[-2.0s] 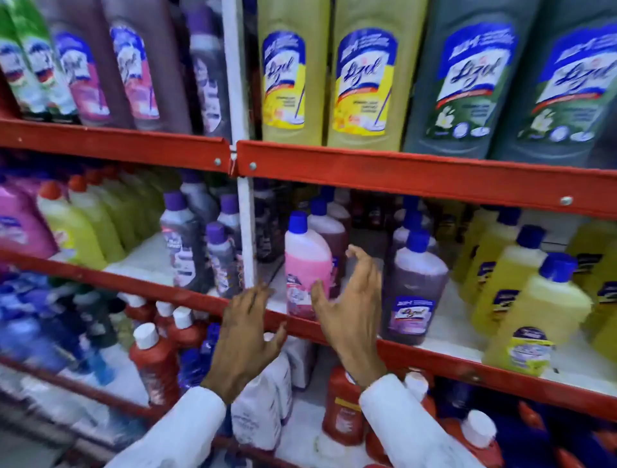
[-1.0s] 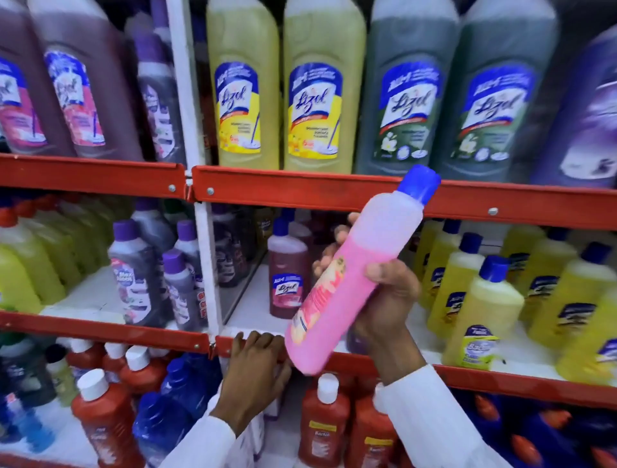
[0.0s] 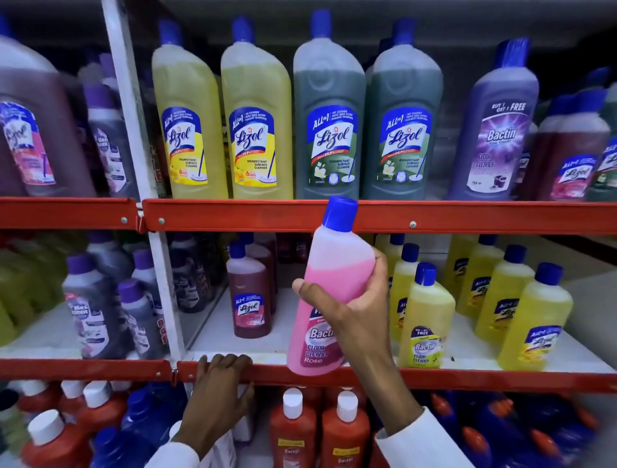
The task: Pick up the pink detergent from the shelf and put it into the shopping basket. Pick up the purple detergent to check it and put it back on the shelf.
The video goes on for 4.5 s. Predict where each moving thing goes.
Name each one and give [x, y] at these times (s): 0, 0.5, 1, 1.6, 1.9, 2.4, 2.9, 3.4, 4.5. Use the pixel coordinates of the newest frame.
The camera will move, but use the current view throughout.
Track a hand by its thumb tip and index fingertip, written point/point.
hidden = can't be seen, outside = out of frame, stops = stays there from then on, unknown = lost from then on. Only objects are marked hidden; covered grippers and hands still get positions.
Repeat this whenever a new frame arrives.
pink Bactin detergent bottle: [333, 291] [382, 394] outside outside outside stops
purple Lizol detergent bottle: [323, 307] [323, 307] [323, 307] [323, 307] [323, 307] [329, 307] [349, 295] [382, 315] [325, 310]
left hand: [251, 387]/[251, 365] outside/[369, 402] outside outside [346, 455]/[348, 439] [296, 365]/[286, 365] [295, 370]/[288, 370] stops
right hand: [298, 288]/[347, 245] [369, 395]/[389, 349] outside outside [389, 438]/[385, 429] [299, 323]/[346, 301] [330, 296]/[347, 273] [408, 290]/[348, 265] [297, 308]/[341, 288]

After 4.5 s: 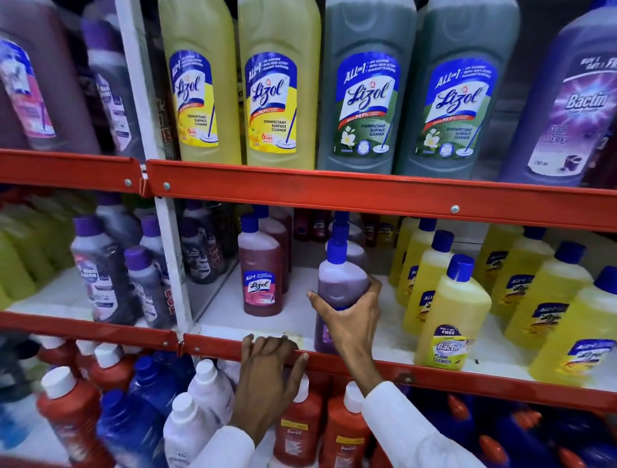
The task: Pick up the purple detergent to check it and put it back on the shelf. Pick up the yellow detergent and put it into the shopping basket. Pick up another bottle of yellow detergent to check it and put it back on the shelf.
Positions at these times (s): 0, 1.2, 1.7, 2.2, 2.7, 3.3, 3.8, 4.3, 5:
yellow Bactin detergent bottle: [452, 317] [452, 317] [484, 313] outside [587, 328] [507, 465] outside outside hidden
left hand: [303, 356]/[297, 354] [395, 378]/[394, 354] [409, 389]/[403, 369] [404, 392]/[404, 370] [406, 396]/[403, 359] outside unknown
right hand: [310, 293]/[360, 275] [442, 320]/[497, 307] [452, 313]/[508, 284] outside/[571, 255] [542, 319]/[599, 282] outside/[516, 428] outside outside [546, 334]/[612, 322]

